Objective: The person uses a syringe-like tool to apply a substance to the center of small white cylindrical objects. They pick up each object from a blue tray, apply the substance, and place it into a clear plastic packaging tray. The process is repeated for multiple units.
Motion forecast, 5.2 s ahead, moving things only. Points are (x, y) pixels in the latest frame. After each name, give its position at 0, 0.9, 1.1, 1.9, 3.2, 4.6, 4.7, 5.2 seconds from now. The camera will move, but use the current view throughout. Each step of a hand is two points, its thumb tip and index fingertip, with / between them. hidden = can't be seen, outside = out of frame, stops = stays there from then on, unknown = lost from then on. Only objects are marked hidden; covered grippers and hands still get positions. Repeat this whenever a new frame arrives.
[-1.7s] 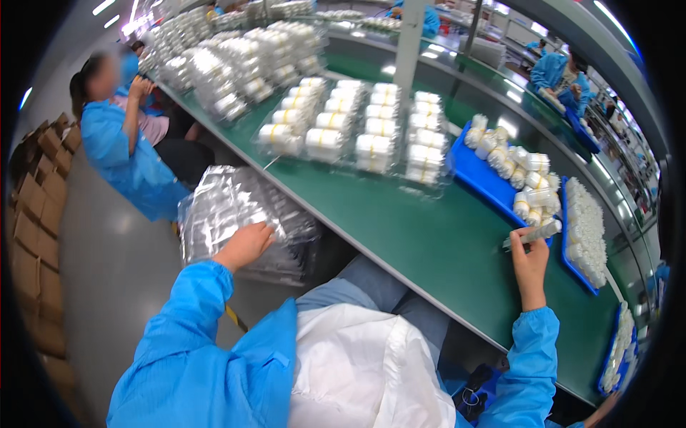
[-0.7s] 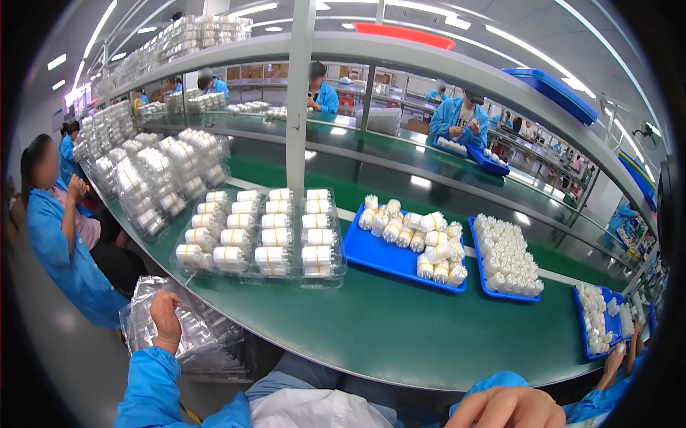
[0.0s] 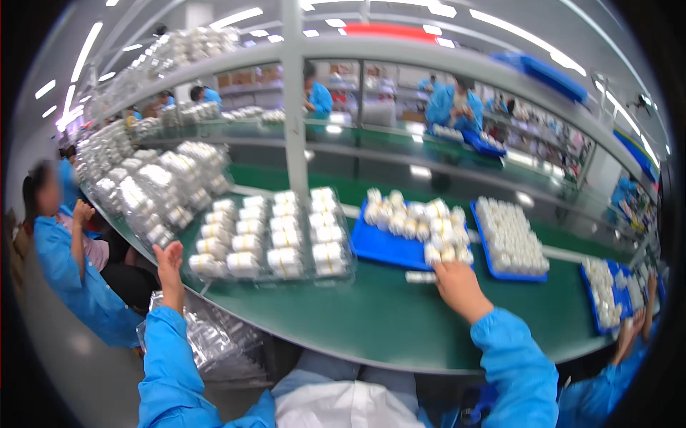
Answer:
syringe-like applicator tool: (431, 277) (432, 337) (461, 355) (479, 367) (424, 206) (427, 201) (427, 201) (432, 188)
clear tray stack filled with white cylinders: (270, 238) (272, 237) (273, 239) (331, 244) (364, 204) (373, 193) (374, 193) (378, 186)
blue tray of banded white cylinders: (412, 233) (418, 281) (427, 303) (435, 325) (433, 334) stops
left hand: (153, 247)/(176, 244) (162, 247)/(183, 241) (165, 243)/(185, 241) (294, 330)/(281, 279) (322, 180)/(321, 196) (333, 178)/(340, 181) (332, 178)/(339, 181) (340, 175)/(345, 178)
right hand: (440, 278)/(438, 270) (452, 333)/(439, 317) (476, 349)/(463, 334) (487, 360)/(483, 347) (415, 209)/(416, 212) (419, 202)/(412, 208) (420, 202)/(413, 208) (424, 187)/(421, 194)

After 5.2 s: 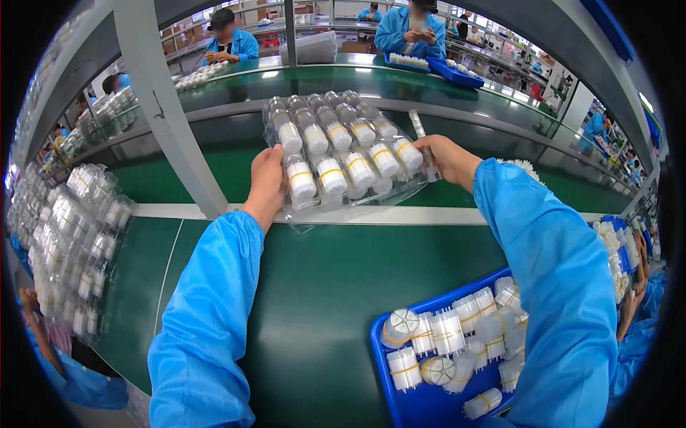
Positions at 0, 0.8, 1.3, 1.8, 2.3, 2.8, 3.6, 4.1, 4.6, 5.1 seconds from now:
syringe-like applicator tool: (423, 144) (408, 132) (393, 136) (386, 141) (372, 170) (333, 126) (314, 130) (297, 134) (548, 269) (432, 384)
clear tray stack filled with white cylinders: (341, 153) (332, 129) (315, 128) (309, 96) (316, 95) (309, 93) (299, 82) (279, 91) stops
blue tray of banded white cylinders: (456, 358) (456, 358) (456, 358) (456, 358) (456, 358) (456, 358) (454, 352) (453, 347) (448, 349) (450, 325)
left hand: (278, 146)/(287, 148) (272, 119)/(281, 122) (332, 180)/(311, 188) (314, 130)/(311, 127) (342, 179)/(344, 179) (329, 327)/(355, 302) (369, 368)/(397, 335) (351, 367)/(388, 338) (369, 387)/(391, 338) outside/(259, 402)
right hand: (411, 145)/(406, 154) (396, 131)/(396, 139) (380, 134)/(380, 142) (377, 140)/(381, 149) (371, 171)/(376, 170) (330, 128)/(335, 127) (305, 112)/(306, 114) (308, 142)/(309, 142) (540, 327)/(535, 323) (449, 397)/(439, 393)

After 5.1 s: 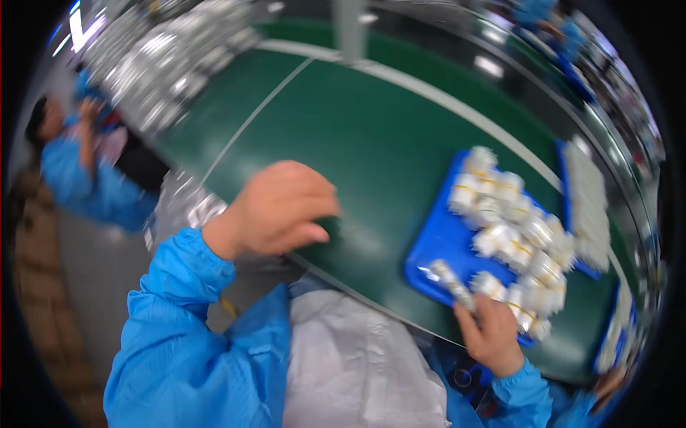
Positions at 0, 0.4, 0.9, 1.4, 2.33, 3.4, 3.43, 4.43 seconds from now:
syringe-like applicator tool: (459, 291) (482, 250) (391, 320) (390, 321) (453, 301) (524, 295) (522, 296) (518, 295)
clear plastic compartment tray: (188, 209) (190, 235) (183, 247) (253, 112) (334, 130) stops
white cylinder bundle with yellow band: (463, 194) (463, 194) (463, 194) (463, 194) (473, 174) (435, 283) stops
left hand: (323, 241)/(325, 209) (222, 270)/(217, 260) (155, 263)/(152, 258) (227, 238)/(221, 229) (468, 200)/(483, 171) (424, 301)/(450, 272) (423, 300)/(450, 271) (426, 297)/(453, 266)
right hand: (464, 315)/(461, 302) (483, 280)/(481, 271) (418, 330)/(392, 330) (414, 322)/(409, 309) (445, 303)/(461, 291) (506, 277)/(501, 290) (504, 276)/(499, 289) (494, 271)/(493, 288)

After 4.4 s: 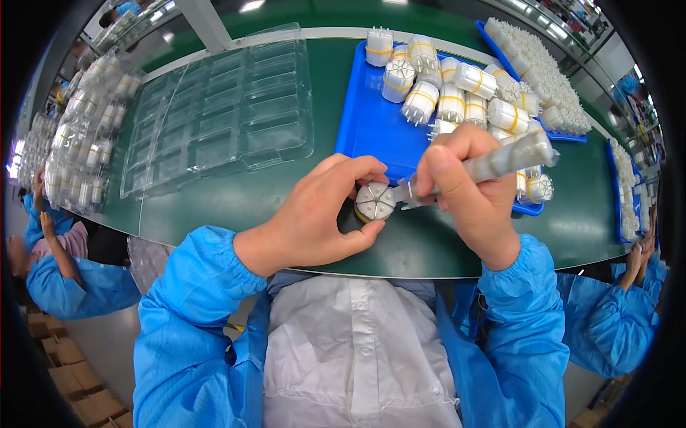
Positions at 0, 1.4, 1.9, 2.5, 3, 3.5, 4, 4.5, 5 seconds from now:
syringe-like applicator tool: (479, 170) (473, 173) (476, 167) (563, 421) (413, 227) (423, 216) (500, 171) (479, 174) (471, 169)
white cylinder bundle with yellow band: (374, 202) (377, 200) (377, 200) (366, 210) (273, 133) (261, 139) stops
white cylinder bundle with yellow band: (398, 80) (398, 80) (398, 80) (398, 80) (398, 80) (396, 76) (382, 207) stops
left hand: (377, 225)/(384, 175) (375, 217)/(380, 166) (384, 226)/(384, 171) (366, 232)/(369, 180) (284, 127)/(291, 98) (406, 87)/(405, 56) (385, 223)/(389, 160) stops
right hand: (426, 153)/(440, 176) (414, 159)/(427, 180) (411, 158)/(421, 177) unknown

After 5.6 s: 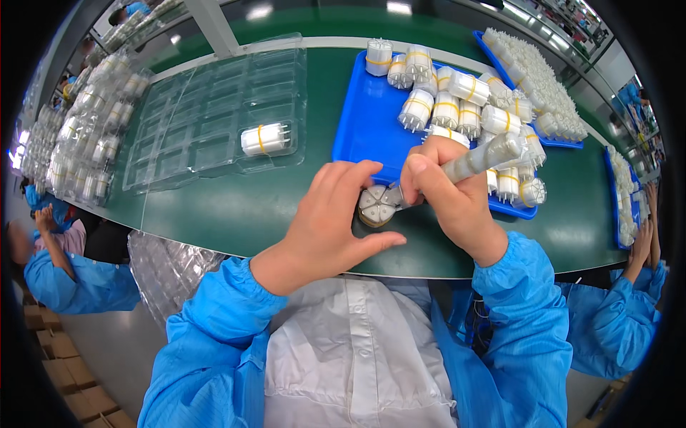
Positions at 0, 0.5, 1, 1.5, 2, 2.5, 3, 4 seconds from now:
syringe-like applicator tool: (461, 168) (465, 175) (466, 173) (468, 165) (436, 187) (476, 165) (489, 173) (469, 174)
white cylinder bundle with yellow band: (376, 205) (377, 206) (380, 205) (231, 129) (199, 160) stops
white cylinder bundle with yellow band: (378, 58) (378, 58) (378, 58) (378, 58) (378, 58) (374, 68) (377, 203) (380, 200)
left hand: (378, 220)/(377, 163) (381, 224)/(379, 166) (383, 228)/(380, 175) (242, 152)/(233, 108) (292, 82)/(304, 50) (381, 95)/(380, 57) (383, 224)/(388, 179) (380, 219)/(384, 156)
right hand: (407, 162)/(420, 186) (405, 169)/(419, 191) (410, 167)/(422, 190) (424, 154)/(430, 177) (386, 187)/(401, 201) (427, 156)/(435, 178) (444, 155)/(445, 181) (413, 165)/(422, 188)

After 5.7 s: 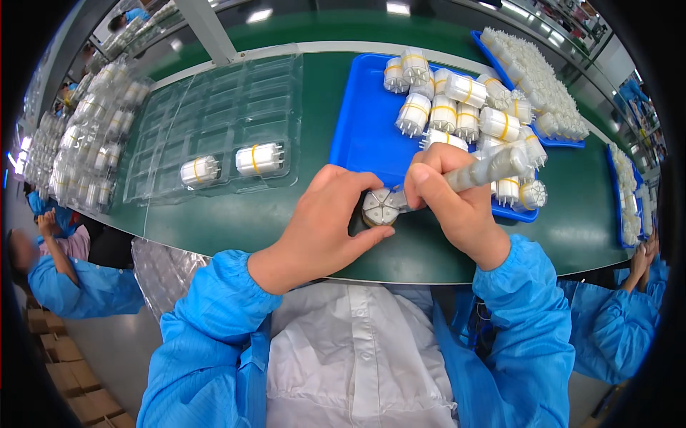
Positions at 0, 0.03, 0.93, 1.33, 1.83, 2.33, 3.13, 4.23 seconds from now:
syringe-like applicator tool: (464, 178) (462, 178) (425, 204) (427, 203) (487, 174) (465, 189) (472, 180) (475, 178)
white cylinder bundle with yellow band: (379, 209) (378, 209) (162, 183) stops
white cylinder bundle with yellow band: (396, 75) (396, 75) (396, 75) (421, 81) (377, 211) stops
left hand: (377, 228)/(379, 183) (378, 229)/(378, 185) (266, 83)/(268, 59) (420, 85)/(417, 61) (385, 233)/(383, 189) (385, 233)/(379, 191) (383, 231)/(381, 179) (380, 233)/(382, 178)
right hand: (413, 169)/(423, 191) (415, 169)/(424, 191) (377, 203)/(397, 215) (382, 205)/(399, 213) (446, 153)/(447, 184) (408, 183)/(419, 208) (421, 170)/(431, 195) (426, 167)/(434, 194)

